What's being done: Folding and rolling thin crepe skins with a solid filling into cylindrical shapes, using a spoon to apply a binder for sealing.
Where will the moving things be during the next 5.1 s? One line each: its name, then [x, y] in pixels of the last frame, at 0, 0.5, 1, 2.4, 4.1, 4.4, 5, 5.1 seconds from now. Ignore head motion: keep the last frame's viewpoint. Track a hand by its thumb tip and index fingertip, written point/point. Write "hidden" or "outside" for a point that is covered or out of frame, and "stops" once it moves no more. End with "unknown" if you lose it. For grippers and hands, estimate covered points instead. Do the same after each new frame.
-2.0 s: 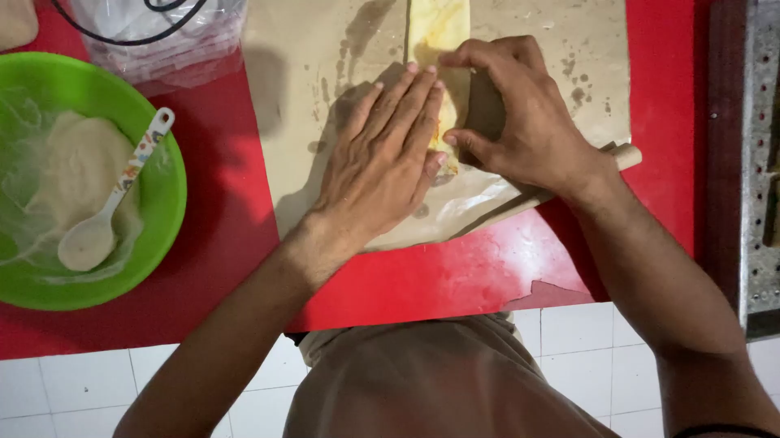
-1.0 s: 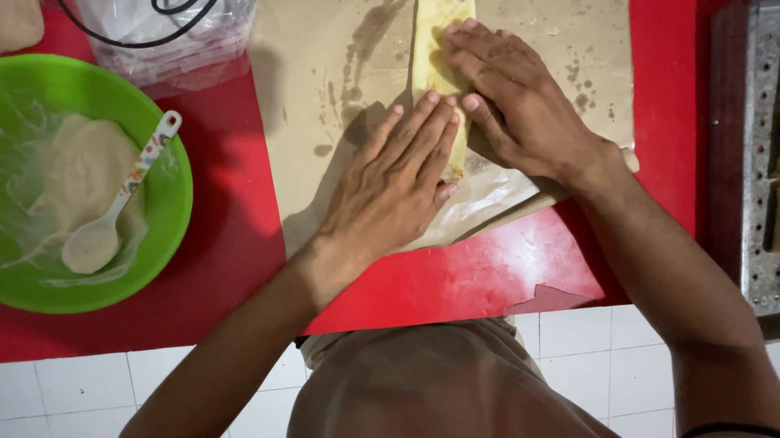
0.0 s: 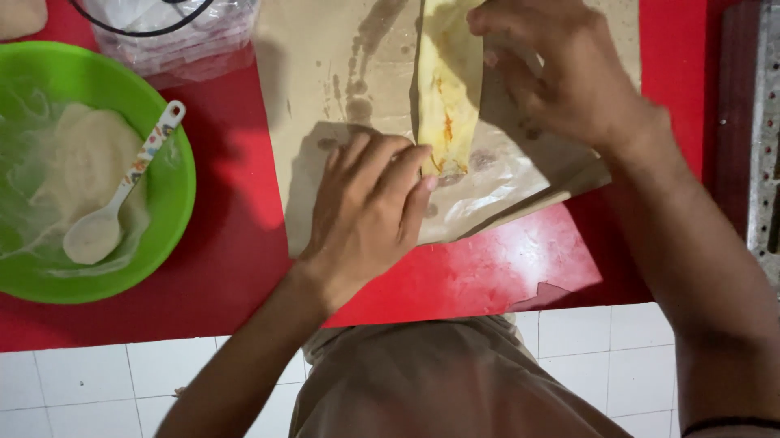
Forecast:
left hand: [427, 176]/[427, 155] [456, 140]/[426, 140] [455, 134]/[433, 146] [451, 127]/[441, 140] [454, 110]/[437, 48] [452, 110]/[428, 63] outside outside
right hand: [503, 55]/[476, 30] [440, 41]/[426, 33] [441, 40]/[424, 31] [438, 12]/[427, 27] unknown

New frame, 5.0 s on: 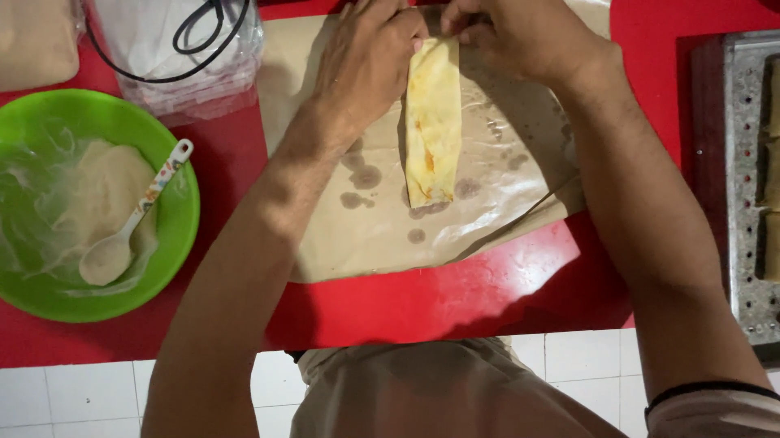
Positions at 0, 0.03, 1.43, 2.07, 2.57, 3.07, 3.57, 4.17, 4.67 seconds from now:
left hand: [408, 36]/[416, 43] [406, 35]/[415, 45] [401, 39]/[428, 38] [411, 83]/[427, 58] [440, 108]/[440, 76] [439, 145]/[429, 89] [440, 166]/[443, 100] [426, 193]/[404, 194] [414, 197]/[408, 188]
right hand: [467, 40]/[449, 39] [467, 39]/[449, 40] [474, 35]/[456, 39] [479, 28]/[477, 41] [467, 40]/[461, 37] [480, 28]/[470, 34] unknown

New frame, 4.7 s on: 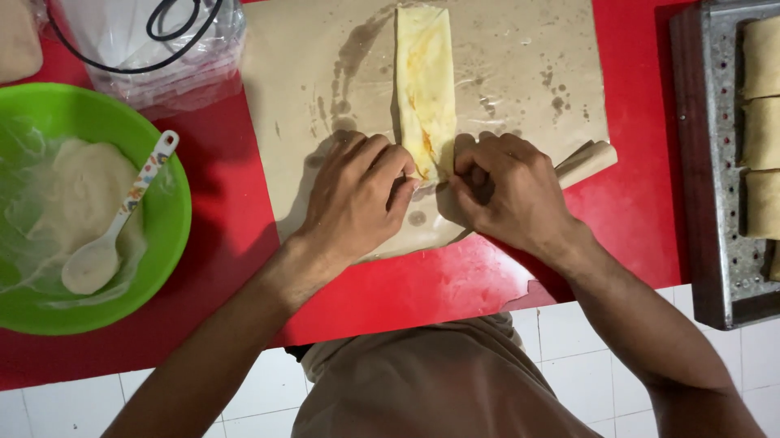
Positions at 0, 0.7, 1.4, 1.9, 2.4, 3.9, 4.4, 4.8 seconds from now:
left hand: [412, 182]/[406, 172] [404, 200]/[420, 178] [404, 147]/[397, 161] [410, 151]/[407, 164] [413, 151]/[409, 165] [418, 140]/[415, 136] [426, 193]/[414, 182] [399, 25]/[407, 13]
right hand: [453, 182]/[460, 171] [457, 190]/[439, 172] [457, 153]/[449, 152] [446, 162]/[443, 162] [446, 167]/[443, 163] [456, 135]/[453, 128] [464, 150]/[456, 153] [458, 13]/[451, 22]

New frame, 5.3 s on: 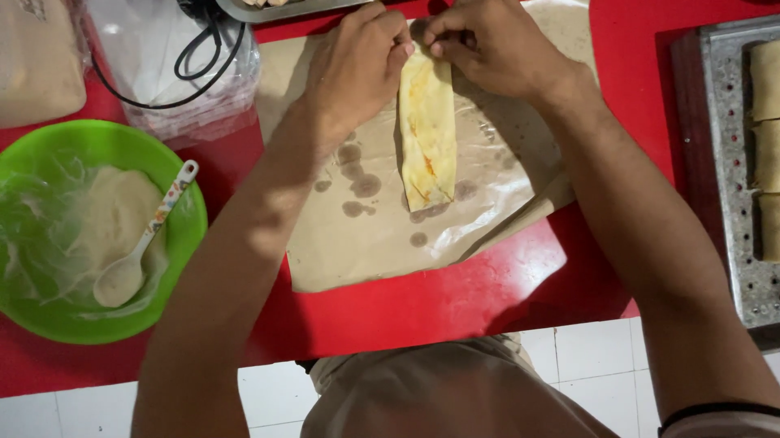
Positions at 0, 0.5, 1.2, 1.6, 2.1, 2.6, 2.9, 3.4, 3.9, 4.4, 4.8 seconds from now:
left hand: [405, 47]/[402, 53] [383, 48]/[395, 43] [372, 43]/[394, 38] [372, 44]/[394, 41] [410, 58]/[402, 37] [431, 66]/[421, 52] [426, 63]/[422, 62] [427, 66]/[424, 59] [431, 66]/[416, 58] [422, 77]/[402, 56] [398, 76]/[397, 57]
right hand: [434, 48]/[427, 55] [432, 49]/[428, 56] [445, 50]/[434, 52] [443, 50]/[434, 47] [454, 47]/[443, 46] [451, 40]/[443, 43] [454, 41]/[444, 42] [455, 40]/[447, 42] [462, 38]/[449, 39] [454, 33]/[454, 37] [485, 61]/[471, 66]

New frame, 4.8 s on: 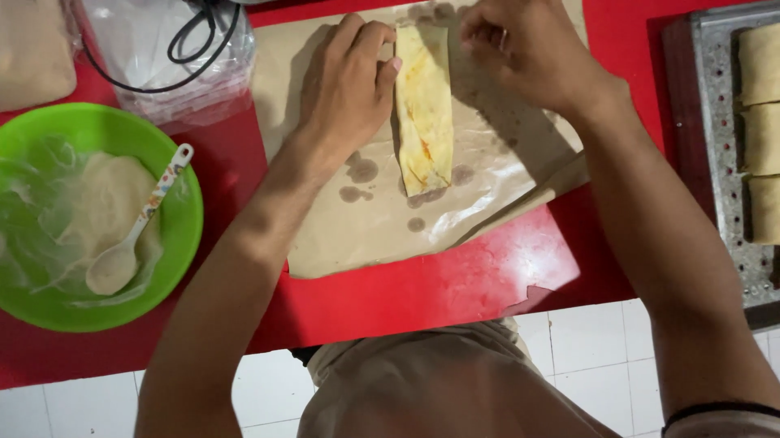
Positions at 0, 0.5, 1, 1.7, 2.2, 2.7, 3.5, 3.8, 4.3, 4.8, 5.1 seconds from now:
folded yellow crepe strip: [424, 109] [422, 106] [422, 106] [422, 104] [425, 88] [424, 85] stops
left hand: [393, 62]/[392, 42] [403, 164]/[409, 158] [395, 170]/[410, 182] [411, 174]/[406, 172] [413, 128]/[408, 129] [402, 104]/[399, 83] [404, 88]/[406, 77] [405, 82]/[405, 72] [402, 85]/[403, 81] [400, 110]/[417, 83] [416, 141]/[414, 95]
right hand: [479, 47]/[465, 52] [452, 170]/[434, 156] [441, 175]/[432, 164] [449, 153]/[441, 158] [455, 135]/[448, 137] [447, 95]/[442, 102] [455, 94]/[449, 94] [457, 93]/[453, 94] [446, 114]/[432, 101] [435, 131]/[427, 94] [439, 130]/[427, 96]

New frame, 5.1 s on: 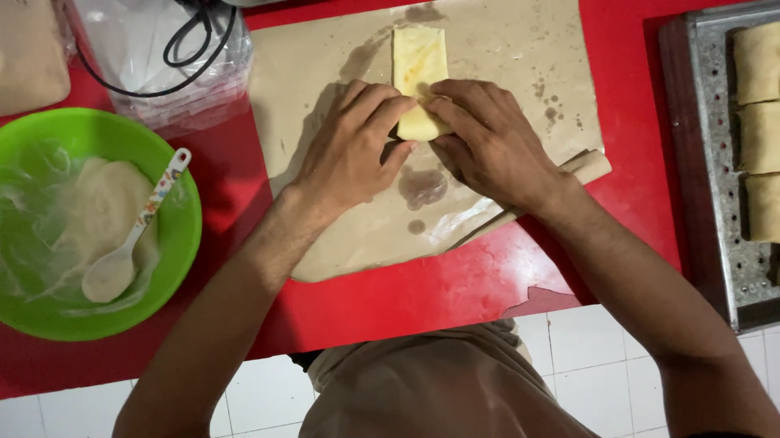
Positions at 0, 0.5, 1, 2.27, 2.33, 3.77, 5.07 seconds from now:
folded yellow crepe strip: [422, 85] [423, 85] [422, 85] [422, 103] [422, 105] [427, 95] [443, 84]
left hand: [415, 145]/[413, 99] [416, 145]/[411, 102] [411, 118]/[411, 93] [412, 193]/[411, 194] [413, 185]/[413, 181] [463, 234]/[456, 180] [472, 220]/[472, 172]
right hand: [437, 134]/[425, 101] [435, 138]/[429, 102] [447, 126]/[442, 98] [450, 190]/[446, 178] [448, 183]/[445, 172] outside outside

